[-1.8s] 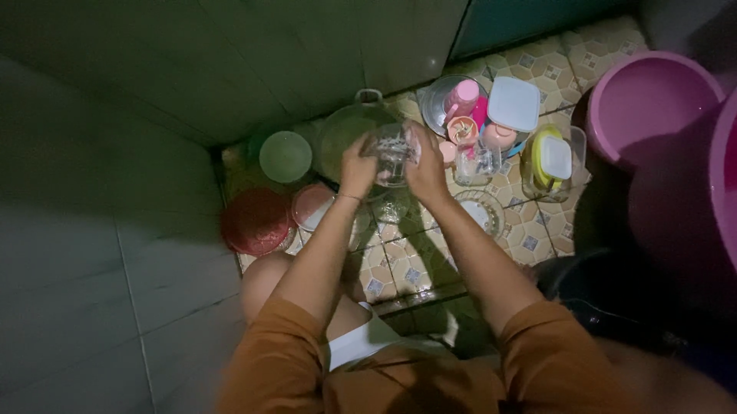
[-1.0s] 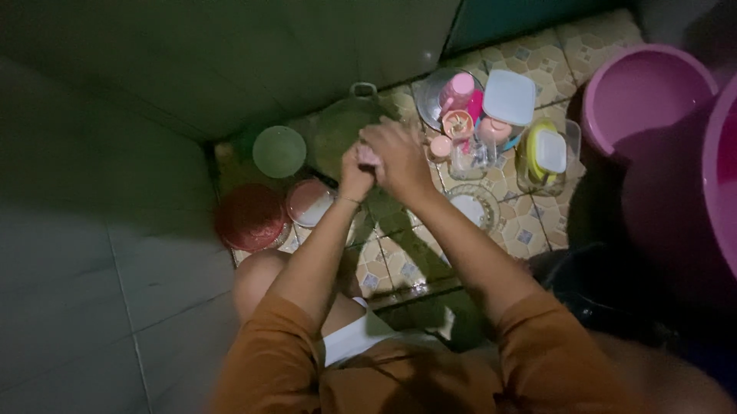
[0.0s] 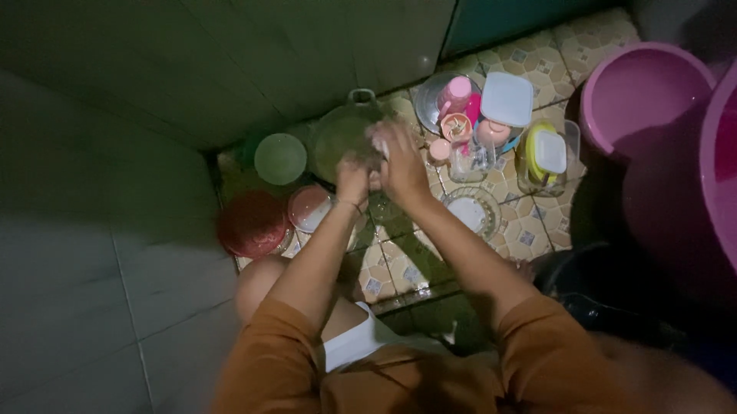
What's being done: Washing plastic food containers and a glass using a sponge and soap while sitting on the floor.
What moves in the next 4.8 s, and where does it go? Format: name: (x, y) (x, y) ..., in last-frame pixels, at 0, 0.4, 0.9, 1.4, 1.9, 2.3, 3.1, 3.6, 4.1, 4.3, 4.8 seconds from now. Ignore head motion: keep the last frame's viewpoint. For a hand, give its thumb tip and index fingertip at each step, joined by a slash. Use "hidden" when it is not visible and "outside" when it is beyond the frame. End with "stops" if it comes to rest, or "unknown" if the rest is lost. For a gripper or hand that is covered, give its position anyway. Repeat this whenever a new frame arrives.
clear round container: (371, 152) (369, 144) (364, 159) (373, 176) (399, 160) (432, 179) (400, 151) (395, 165) (403, 167) (402, 153) (416, 164)
pink soapy sponge: (381, 143) (382, 138) (363, 148) (365, 169) (416, 143) (429, 153) (405, 120) (396, 134) (398, 141) (420, 129) (428, 136)
left hand: (371, 161)/(372, 150) (369, 159)/(370, 141) (367, 166)/(368, 151) (370, 174)/(375, 164) (387, 166)/(385, 135) (420, 179)/(428, 141) (394, 156)/(395, 130) (386, 165)/(385, 145) (394, 159)/(399, 146) (392, 156)/(391, 132) (406, 159)/(410, 140)
right hand: (388, 161)/(381, 125) (384, 156)/(384, 119) (375, 155)/(362, 132) (374, 170)/(361, 154) (418, 160)/(415, 125) (446, 164)/(427, 141) (418, 140)/(395, 114) (402, 148)/(387, 133) (411, 150)/(393, 133) (427, 147)/(419, 116) (436, 152)/(423, 123)

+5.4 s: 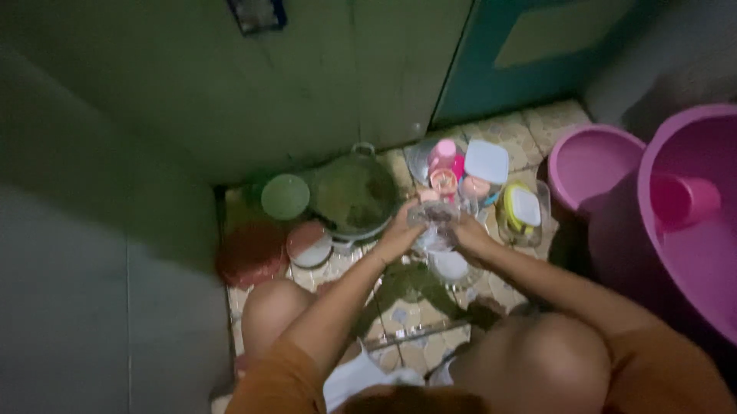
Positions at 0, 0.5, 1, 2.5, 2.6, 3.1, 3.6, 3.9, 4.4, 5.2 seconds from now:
clear round container: (434, 225) (428, 241) (390, 270) hidden (385, 218) (399, 250) (398, 245) (379, 251) (388, 255) (348, 285)
pink soapy sponge: (450, 228) (469, 247) (466, 282) (449, 198) (457, 201) (449, 224) (451, 241) hidden hidden (372, 264)
left hand: (423, 225)/(417, 199) (410, 243)/(414, 213) (378, 270)/(383, 244) unknown
right hand: (441, 227)/(429, 216) (456, 256)/(449, 231) (463, 300)/(451, 281) (468, 188)/(447, 182) (479, 191)/(453, 184) (471, 226)/(433, 205) (458, 256)/(436, 239) (390, 293)/(392, 281) (405, 263)/(398, 247) (384, 275)/(359, 250)

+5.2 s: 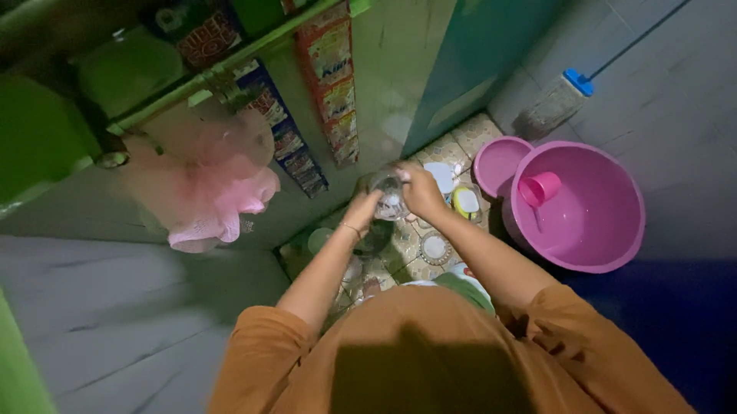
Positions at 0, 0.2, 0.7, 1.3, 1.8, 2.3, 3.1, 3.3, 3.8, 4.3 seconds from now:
clear round container: (388, 193) (380, 199) (374, 193) (359, 187) (340, 191) (283, 209) (337, 184) (346, 199) (368, 207) (383, 184)
pink soapy sponge: (402, 175) (390, 181) (398, 178) (381, 173) (354, 170) (285, 188) (350, 160) (353, 171) (375, 187) (384, 161)
left hand: (381, 190)/(387, 190) (371, 196)/(379, 191) (362, 196)/(371, 194) (351, 193)/(358, 193) (328, 196)/(333, 198) (284, 214)/(293, 207) (328, 185)/(333, 178) (337, 198)/(340, 185) (359, 204)/(364, 200) (376, 185)/(374, 165)
right hand: (409, 182)/(395, 165) (397, 187)/(385, 168) (393, 187)/(392, 174) (377, 178)/(379, 158) (357, 179)/(348, 166) (291, 197)/(283, 189) (358, 172)/(345, 152) (361, 182)/(345, 165) (379, 197)/(372, 184) (396, 174)/(380, 153)

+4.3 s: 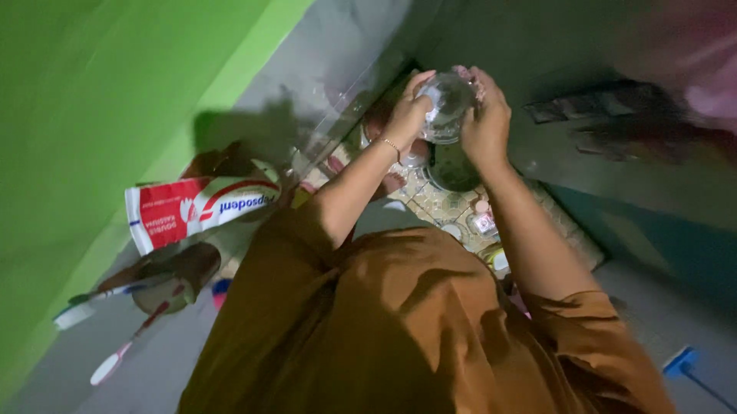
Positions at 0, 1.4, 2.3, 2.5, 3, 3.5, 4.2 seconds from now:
clear round container: (443, 107) (441, 125) (401, 130) (396, 120) (388, 112) (376, 95) (371, 59)
pink soapy sponge: (470, 83) (471, 114) (397, 110) (409, 98) (398, 82) hidden hidden
left hand: (428, 101)/(435, 73) (425, 113)/(427, 94) (388, 118)/(387, 106) (379, 111)/(380, 90) (371, 103)/(367, 82) (358, 89)/(357, 63) (354, 65)/(340, 38)
right hand: (474, 105)/(472, 70) (459, 124)/(456, 106) (411, 119)/(399, 87) (406, 110)/(401, 84) (398, 98)/(386, 77) (399, 75)/(390, 50) (389, 48)/(392, 44)

